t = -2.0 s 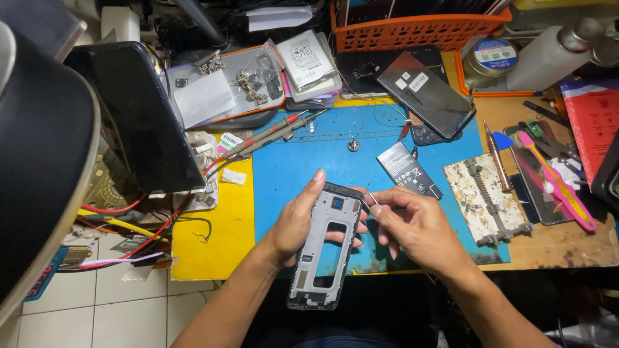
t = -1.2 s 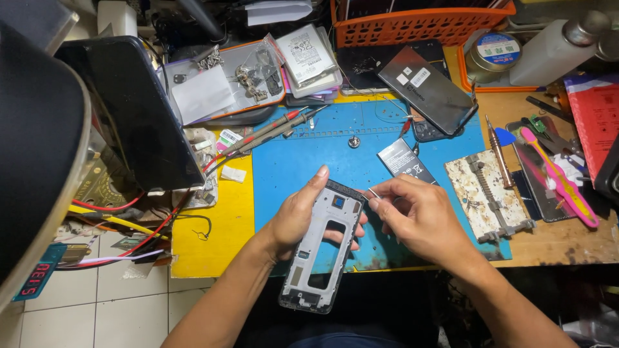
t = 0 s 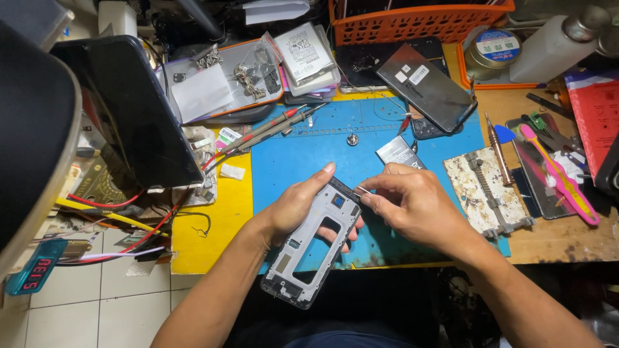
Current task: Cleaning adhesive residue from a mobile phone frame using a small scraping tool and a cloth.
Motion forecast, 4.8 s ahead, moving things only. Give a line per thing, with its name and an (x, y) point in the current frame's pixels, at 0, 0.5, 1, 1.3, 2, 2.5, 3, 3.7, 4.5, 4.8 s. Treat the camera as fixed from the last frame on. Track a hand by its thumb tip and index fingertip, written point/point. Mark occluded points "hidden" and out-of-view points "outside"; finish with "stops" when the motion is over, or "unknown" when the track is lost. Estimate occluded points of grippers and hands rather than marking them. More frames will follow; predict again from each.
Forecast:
metal tweezers: (389, 205) (373, 193) (364, 190) (366, 189) (368, 194) (389, 179) (387, 194) (393, 190) (392, 196) (407, 195)
left hand: (337, 168)/(361, 206) (320, 156)/(363, 201) (326, 165)/(357, 178) (327, 165)/(360, 181) (329, 165)/(361, 187) (327, 156)/(370, 206) (331, 164)/(365, 200) (334, 166)/(366, 201) (331, 163)/(368, 194) (328, 165)/(371, 195)
right hand: (367, 197)/(361, 187) (353, 184)/(347, 173) (338, 185)/(335, 172) (343, 179)/(340, 170) (345, 185)/(338, 176) (368, 164)/(362, 160) (360, 191)/(358, 179) (359, 193)/(360, 187) (369, 195)/(367, 198) (391, 188)/(380, 170)

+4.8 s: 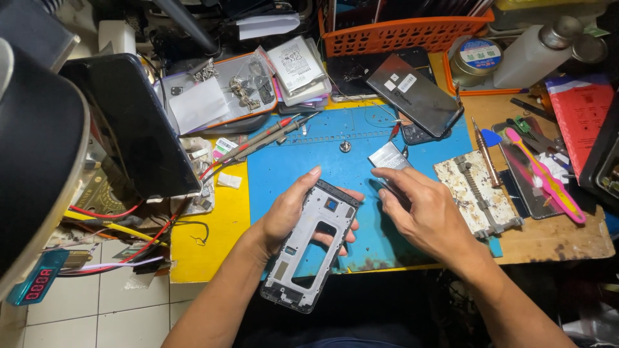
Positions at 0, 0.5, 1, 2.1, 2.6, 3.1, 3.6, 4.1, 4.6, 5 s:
grey and black phone frame: (311, 246) (315, 248) (330, 252) stops
metal tweezers: (399, 197) (394, 208) (380, 218) (370, 221) (380, 224) (388, 229) (392, 234) (392, 232) (396, 234) (395, 217)
left hand: (321, 170)/(364, 198) (317, 174)/(360, 196) (325, 179)/(362, 186) (324, 185)/(364, 194) (323, 181)/(363, 190) (318, 181)/(361, 190) (318, 185)/(361, 191) (318, 184)/(361, 192) (321, 189)/(363, 195) (324, 186)/(367, 197)
right hand: (383, 192)/(372, 175) (374, 203)/(377, 194) (358, 204)/(356, 194) (349, 207)/(351, 205) (354, 207)/(356, 204) (362, 204)/(367, 206) (366, 204)/(371, 206) (366, 208)/(371, 208) (366, 208)/(369, 208) (371, 202)/(372, 201)

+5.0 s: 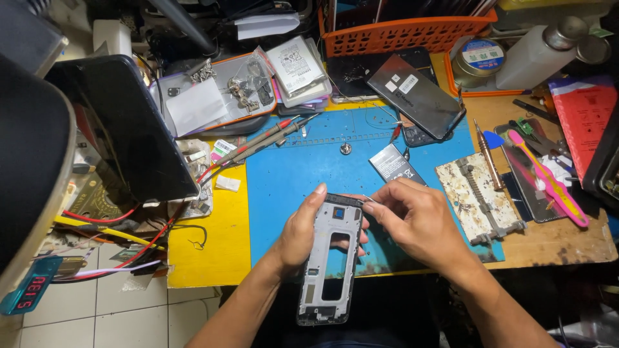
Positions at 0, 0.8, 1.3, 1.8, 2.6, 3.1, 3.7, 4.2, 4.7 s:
metal tweezers: (396, 219) (383, 204) (379, 201) (377, 199) (386, 228) (389, 230) (411, 222) (395, 231) (399, 243)
left hand: (324, 188)/(367, 199) (333, 186)/(365, 212) (333, 186)/(365, 214) (320, 181)/(369, 210) (321, 180)/(368, 199) (320, 184)/(364, 196) (312, 179)/(367, 195) (312, 186)/(364, 194) (312, 188)/(362, 191)
right hand: (372, 204)/(373, 203) (363, 203)/(355, 196) (357, 203)/(350, 194) (350, 198)/(343, 191) (353, 204)/(352, 200) (354, 205)/(358, 201) (385, 201)/(384, 196) (366, 213)/(368, 210) (366, 213)/(364, 209)

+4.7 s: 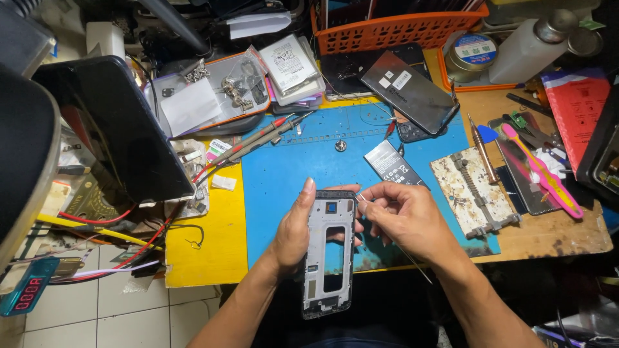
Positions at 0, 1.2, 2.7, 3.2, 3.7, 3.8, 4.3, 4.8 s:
metal tweezers: (393, 238) (389, 234) (392, 209) stops
pink and yellow toothbrush: (542, 170) (542, 170) (444, 183) (408, 188) (406, 188) (429, 195) (440, 200) (442, 205)
left hand: (307, 185)/(357, 188) (308, 182)/(358, 186) (348, 198)/(367, 193) (348, 200)/(365, 192) (347, 202)/(363, 196) stops
right hand: (362, 209)/(359, 205) (363, 201)/(360, 194) (420, 188)/(401, 168) (366, 189)/(354, 188) (365, 190)/(353, 192) (385, 198)/(377, 201) (393, 202)/(386, 205) (397, 205)/(388, 207)

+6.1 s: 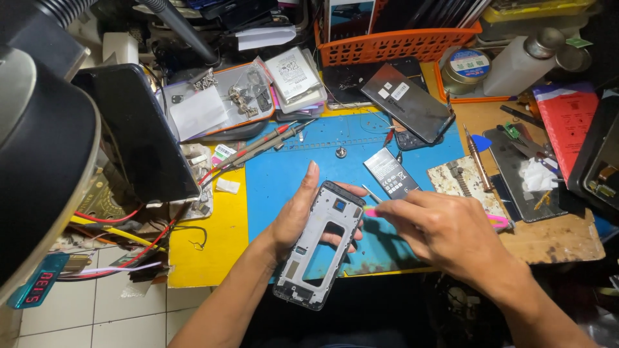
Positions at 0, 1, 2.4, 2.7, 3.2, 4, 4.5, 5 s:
grey and black phone frame: (320, 246) (318, 240) (326, 228) (332, 216) (324, 178) (321, 174) (314, 170) (307, 169)
pink and yellow toothbrush: (437, 217) (431, 212) (424, 198) (421, 201) (414, 154) (410, 209) (349, 185) (353, 211)
left hand: (314, 161)/(368, 193) (302, 159)/(359, 185) (312, 160)/(358, 174) (311, 152)/(356, 155) (292, 126)/(339, 115) (278, 125)/(327, 102) (248, 126)/(322, 97) (241, 126)/(312, 94)
right hand: (392, 217)/(381, 216) (386, 208)/(378, 193) (384, 191)/(374, 175) (378, 201)/(365, 202) (369, 151)/(358, 152) (371, 211)/(356, 211) (316, 175)/(300, 172) (328, 207)/(312, 207)

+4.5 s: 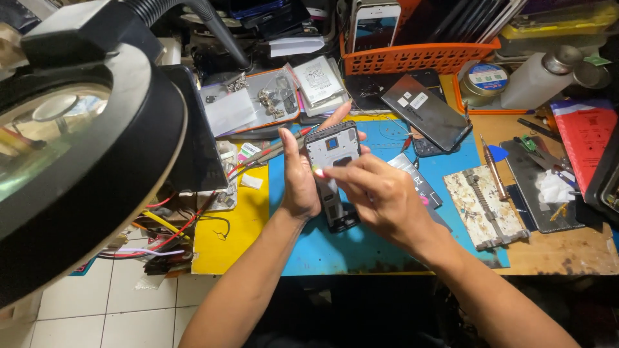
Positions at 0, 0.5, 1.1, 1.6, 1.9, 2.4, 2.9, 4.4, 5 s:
grey and black phone frame: (336, 175) (329, 174) (333, 176) (331, 174) (330, 178) (318, 174) (315, 172) (319, 265) (299, 266)
pink and yellow toothbrush: (372, 187) (374, 214) (403, 221) (394, 228) (430, 215) (407, 229) (388, 234) (477, 193) (477, 193)
left hand: (278, 131)/(345, 107) (271, 131)/(336, 105) (281, 130)/(337, 107) (283, 129)/(336, 108) (274, 132)/(327, 106) (253, 147)/(303, 107) (245, 155)/(293, 110) (298, 190)/(357, 199) (282, 222)/(312, 198)
right hand: (337, 179)/(323, 175) (347, 211)/(331, 210) (376, 226)/(357, 226) (372, 231)/(347, 232) (397, 209)/(382, 204) (376, 223)/(358, 217) (355, 234)/(339, 222) (364, 221)/(346, 200) (406, 213)/(408, 205)

